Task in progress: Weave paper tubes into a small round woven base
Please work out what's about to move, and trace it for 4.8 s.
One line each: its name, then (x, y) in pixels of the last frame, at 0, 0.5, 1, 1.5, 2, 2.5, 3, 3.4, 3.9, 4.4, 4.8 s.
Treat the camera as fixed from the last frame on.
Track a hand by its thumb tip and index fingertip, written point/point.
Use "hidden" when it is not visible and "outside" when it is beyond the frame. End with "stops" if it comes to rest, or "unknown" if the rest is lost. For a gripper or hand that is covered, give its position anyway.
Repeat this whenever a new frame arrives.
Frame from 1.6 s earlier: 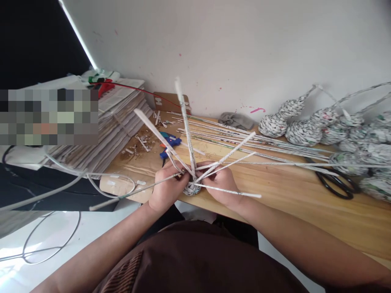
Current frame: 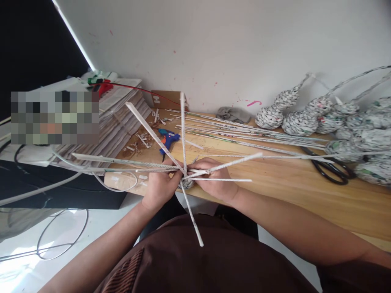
woven paper tube piece with long spokes: (186, 181) (185, 181) (187, 181) (189, 182) (190, 183) (191, 183) (193, 182) (194, 181) (192, 182) (194, 180) (194, 179)
left hand: (183, 168)/(185, 168) (182, 169)/(185, 167) (183, 169)/(183, 169) (185, 170)/(185, 172) (186, 171)/(189, 173) (188, 171)/(188, 170) (189, 170)/(192, 168) (189, 169)/(196, 169) (190, 168)/(194, 167) stops
right hand: (191, 173)/(187, 172) (191, 177)/(186, 177) (191, 172)/(190, 165) (193, 174)/(193, 172) (198, 170)/(195, 166) (199, 171)/(199, 169) (200, 171)/(193, 170) (199, 160)/(196, 161) (192, 173)/(199, 161) (199, 156)/(205, 160) (198, 164)/(199, 166)

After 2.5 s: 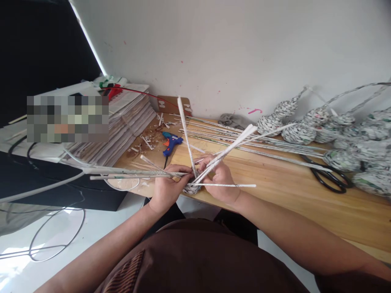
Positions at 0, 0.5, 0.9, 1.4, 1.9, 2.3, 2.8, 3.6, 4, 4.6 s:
left hand: (191, 174)/(190, 172) (192, 173)/(194, 171) (192, 172)/(198, 172) (192, 170)/(197, 170) (190, 172)/(195, 171) (190, 170)/(194, 170) (189, 170)/(194, 170) (189, 171)/(197, 173) (190, 172)/(196, 175) (188, 171)/(193, 164)
right hand: (201, 174)/(201, 172) (202, 174)/(195, 173) (201, 163)/(198, 165) (195, 176)/(201, 165) (202, 160)/(207, 164) (200, 167)/(201, 169) (200, 170)/(202, 171) (199, 171)/(198, 169) (198, 173)/(197, 173) (197, 173)/(197, 172)

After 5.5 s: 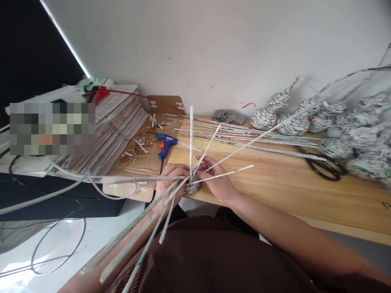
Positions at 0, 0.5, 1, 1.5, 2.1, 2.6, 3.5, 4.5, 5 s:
left hand: (187, 174)/(190, 177) (185, 175)/(189, 176) (186, 175)/(190, 175) (186, 173)/(185, 169) (185, 171)/(188, 163) (184, 170)/(187, 169) (191, 179)/(196, 180) (186, 178)/(189, 174) (183, 173)/(185, 174)
right hand: (195, 172)/(196, 161) (195, 171)/(198, 174) (195, 172)/(198, 174) (188, 182)/(194, 180) (189, 176)/(190, 174) (196, 165)/(196, 164) (196, 165)/(197, 165) (189, 177)/(184, 172) (192, 180)/(189, 178)

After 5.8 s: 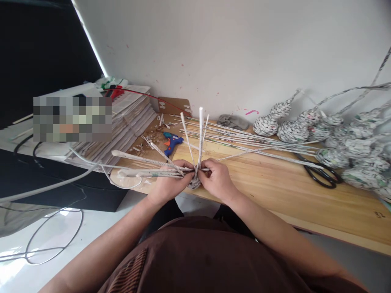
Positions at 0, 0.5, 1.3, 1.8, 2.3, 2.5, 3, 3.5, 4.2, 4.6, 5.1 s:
left hand: (192, 173)/(193, 171) (188, 171)/(192, 171) (192, 170)/(194, 172) (191, 168)/(192, 169) (191, 170)/(193, 172) (191, 169)/(194, 172) (192, 171)/(194, 172) (195, 173)/(197, 176) (192, 170)/(193, 169) (192, 170)/(195, 172) (196, 176)/(200, 179)
right hand: (200, 171)/(197, 171) (201, 171)/(196, 171) (201, 171)/(197, 172) (199, 169)/(195, 171) (199, 164)/(201, 168) (201, 165)/(205, 172) (201, 163)/(205, 163) (198, 164)/(200, 167) (199, 169)/(198, 168) (202, 167)/(197, 167) (202, 167)/(197, 168)

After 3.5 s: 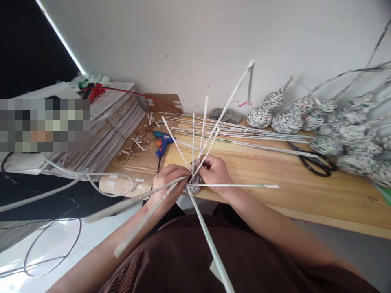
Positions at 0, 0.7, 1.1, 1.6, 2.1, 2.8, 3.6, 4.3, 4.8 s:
left hand: (188, 174)/(191, 176) (186, 171)/(186, 169) (186, 171)/(189, 172) (190, 176)/(194, 179) (187, 174)/(193, 177) (188, 174)/(192, 175) (190, 176)/(191, 174) (188, 177)/(190, 180) (184, 176)/(187, 176)
right hand: (191, 164)/(194, 167) (193, 169)/(192, 168) (195, 166)/(191, 168) (196, 167)/(190, 168) (197, 164)/(189, 167) (195, 169)/(189, 166) (192, 174)/(188, 161) (192, 172)/(191, 175) (188, 173)/(188, 172)

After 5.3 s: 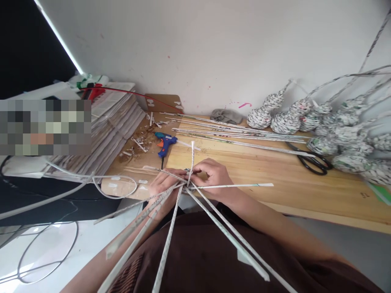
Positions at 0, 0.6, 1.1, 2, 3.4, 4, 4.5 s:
woven paper tube piece with long spokes: (188, 186) (184, 183) (164, 176) (139, 178) hidden hidden (135, 176)
blue hot glue gun: (166, 142) (166, 142) (166, 142) (171, 136) (183, 171) (183, 176) (185, 148)
left hand: (185, 181)/(188, 182) (181, 179)/(184, 179) (159, 178)/(159, 177) (131, 181)/(128, 180) unknown
right hand: (188, 175)/(191, 175) (185, 173)/(185, 176) (186, 157)/(187, 161) (164, 150)/(165, 144) (182, 188)/(180, 184) (185, 188)/(189, 190) (180, 157)/(183, 161)

